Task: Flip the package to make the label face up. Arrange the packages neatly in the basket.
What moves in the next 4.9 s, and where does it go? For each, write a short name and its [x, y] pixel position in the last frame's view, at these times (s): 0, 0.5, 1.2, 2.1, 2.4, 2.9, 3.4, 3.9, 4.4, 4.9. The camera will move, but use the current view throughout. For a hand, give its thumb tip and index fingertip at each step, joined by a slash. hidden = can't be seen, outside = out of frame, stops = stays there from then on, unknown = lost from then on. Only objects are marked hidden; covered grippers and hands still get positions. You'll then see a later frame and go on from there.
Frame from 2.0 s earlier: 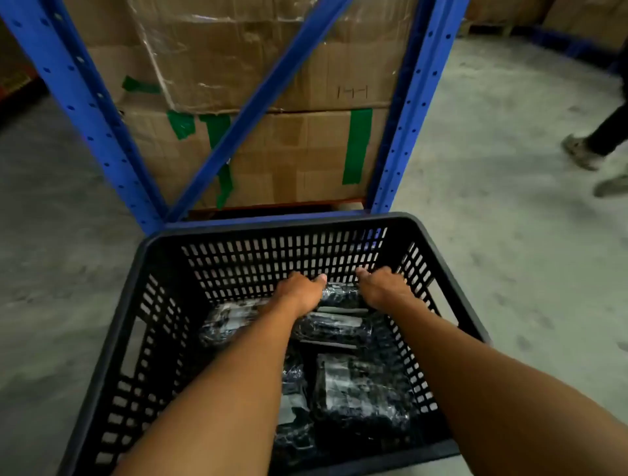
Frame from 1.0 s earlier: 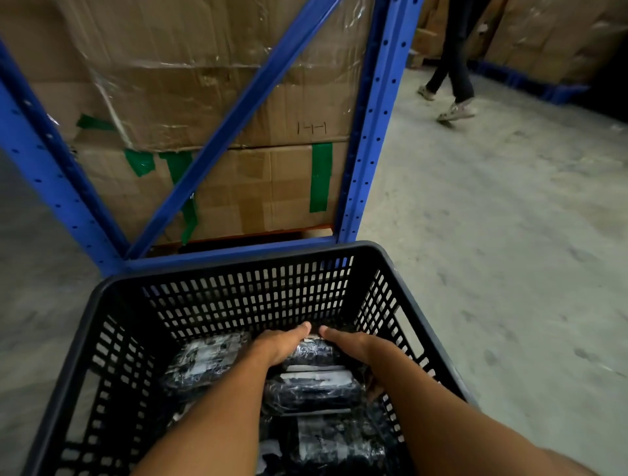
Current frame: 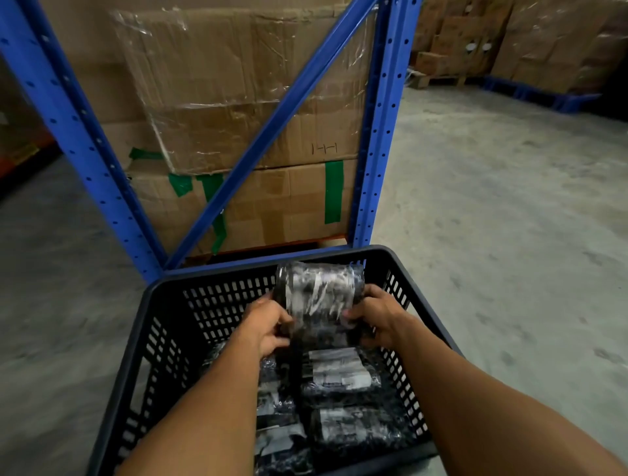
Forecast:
black plastic-wrapped package with white label: [319, 299] [324, 302] [319, 327] [334, 334] [338, 342] [344, 336] [341, 338] [334, 346] stops
black plastic-wrapped package with white label: [339, 373] [339, 373] [339, 373] [339, 373] [339, 373] [339, 373] [339, 373] [339, 373] [339, 373] [353, 407]
left hand: [287, 325]/[284, 294] [277, 320]/[277, 291] [305, 317]/[292, 327] [321, 324]/[300, 320] [324, 328]/[312, 342] [336, 331]/[314, 324] [322, 342]/[311, 328] [313, 363]/[301, 335] [306, 364]/[301, 349] [319, 369]/[313, 366]
right hand: [348, 320]/[346, 303] [354, 308]/[352, 304] [334, 302]/[335, 316] [343, 307]/[343, 318] [344, 306]/[362, 334] [354, 306]/[352, 329] [348, 340]/[351, 331] [343, 353]/[358, 337] [341, 355]/[359, 342] [344, 356]/[361, 366]

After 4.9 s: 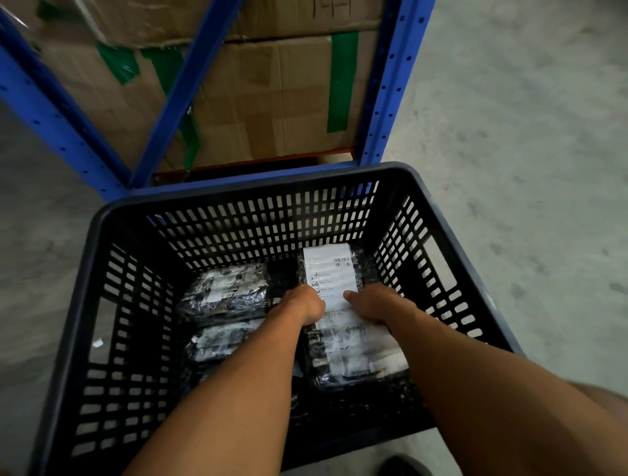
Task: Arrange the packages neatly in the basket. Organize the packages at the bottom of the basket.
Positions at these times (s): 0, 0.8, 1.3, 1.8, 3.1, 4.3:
black plastic-wrapped package with white label: [355, 351] [303, 296] [307, 291] [325, 270] [337, 310] [337, 310]
black plastic-wrapped package with white label: [363, 398] [363, 398] [363, 398] [363, 398] [356, 364] [304, 283]
left hand: [317, 304]/[310, 299] [239, 216]/[270, 242] [287, 269]/[290, 256] [312, 270]/[299, 249] [297, 323]/[295, 313] [242, 188]/[249, 219]
right hand: [345, 291]/[362, 299] [388, 219]/[369, 232] [340, 236]/[338, 246] [338, 245]/[354, 253] [349, 319]/[374, 313] [366, 207]/[358, 284]

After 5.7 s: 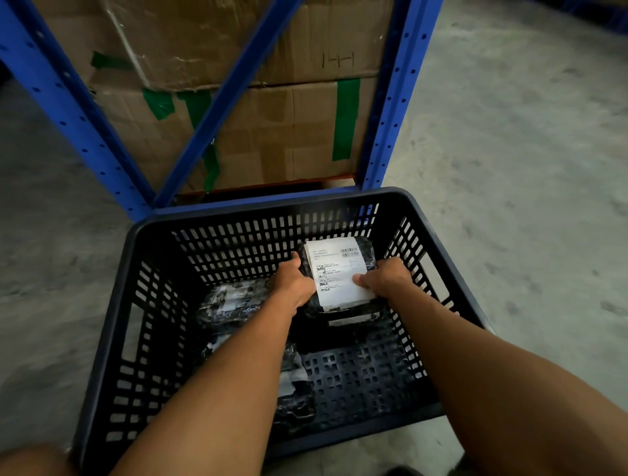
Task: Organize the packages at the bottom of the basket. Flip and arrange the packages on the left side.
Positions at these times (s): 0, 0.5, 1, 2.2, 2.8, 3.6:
black plastic-wrapped package with white label: [235, 302] [249, 303] [241, 305] [240, 339] [237, 333] [228, 320]
black plastic-wrapped package with white label: [221, 345] [221, 345] [229, 356] [265, 391] stops
left hand: [308, 287]/[291, 252] [222, 295]/[198, 290] [238, 337]/[216, 344] [237, 357]/[219, 349] [227, 321]/[230, 341] [199, 288]/[198, 286]
right hand: [352, 279]/[368, 275] [274, 292]/[282, 297] [257, 331]/[291, 325] [277, 357]/[286, 359] [252, 320]/[267, 337] [267, 279]/[279, 291]

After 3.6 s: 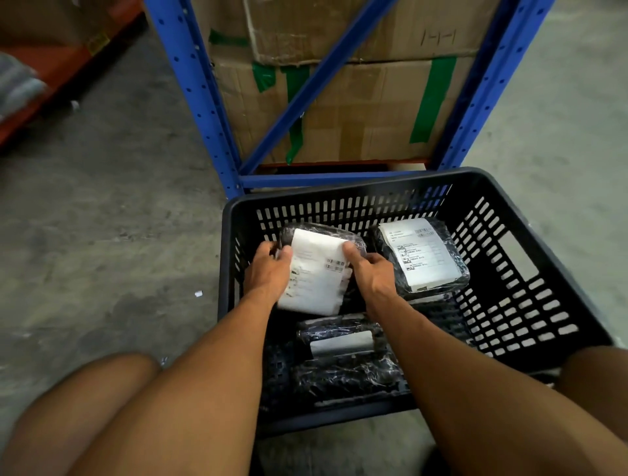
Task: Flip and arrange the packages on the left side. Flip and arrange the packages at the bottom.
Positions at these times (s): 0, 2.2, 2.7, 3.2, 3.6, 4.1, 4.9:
black plastic-wrapped package with white label: [317, 270] [322, 330] stops
black plastic-wrapped package with white label: [341, 337] [344, 339] [330, 268] [335, 262] [320, 280] [321, 282] [321, 325]
left hand: [285, 244]/[281, 243] [318, 324]/[304, 324] [295, 213]/[299, 237] [304, 267]/[301, 256] [298, 298]/[282, 274] [293, 294]/[280, 280] [331, 356]/[314, 362]
right hand: [345, 244]/[352, 258] [340, 318]/[357, 318] [380, 205]/[373, 239] [356, 258]/[369, 262] [340, 278]/[352, 273] [341, 280]/[356, 276] [374, 353]/[384, 366]

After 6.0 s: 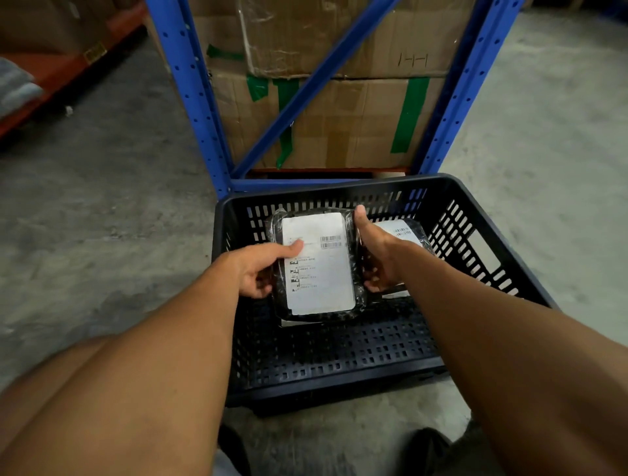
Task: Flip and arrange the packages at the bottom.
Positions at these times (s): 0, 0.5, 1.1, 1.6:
black plastic-wrapped package with white label: [316, 264] [315, 260] [304, 259] [306, 258]
left hand: [307, 244]/[297, 265] [298, 271]/[287, 260] [288, 271]/[282, 262] [293, 271]/[278, 266]
right hand: [357, 203]/[349, 255] [323, 260]/[342, 260] [311, 265]/[329, 254] [308, 266]/[333, 257]

